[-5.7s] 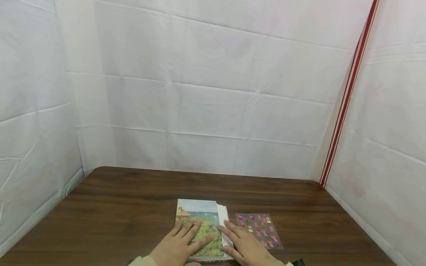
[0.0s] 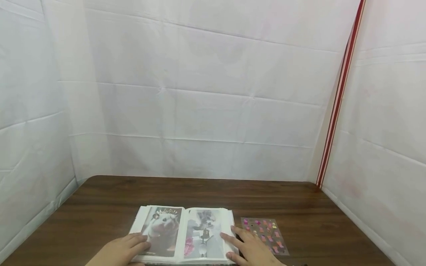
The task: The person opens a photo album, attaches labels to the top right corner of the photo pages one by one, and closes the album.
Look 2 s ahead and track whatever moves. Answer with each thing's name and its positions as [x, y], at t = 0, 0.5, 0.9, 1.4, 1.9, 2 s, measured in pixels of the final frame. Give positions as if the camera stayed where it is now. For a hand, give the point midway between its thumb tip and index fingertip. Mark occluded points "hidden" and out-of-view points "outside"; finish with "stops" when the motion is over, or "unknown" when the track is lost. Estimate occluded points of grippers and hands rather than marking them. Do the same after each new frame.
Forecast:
left hand: [150, 249] [148, 252] [149, 252] [177, 227] [213, 230] unknown

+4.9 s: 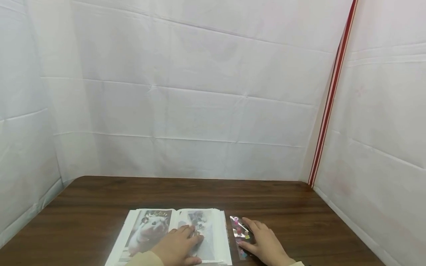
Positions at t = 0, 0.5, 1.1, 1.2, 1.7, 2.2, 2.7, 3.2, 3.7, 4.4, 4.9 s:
clear sheet of colorful stickers: [245, 236] [242, 238] [240, 238] [239, 238] [239, 242] [240, 245] [240, 247] stops
small pink sticker: [236, 219] [236, 219] [236, 219] [236, 219] [232, 229] [235, 234] stops
left hand: [199, 243] [215, 227] [222, 222] [224, 222] [225, 226] [227, 229] [227, 230] [228, 249] [228, 252] [231, 254] [232, 255]

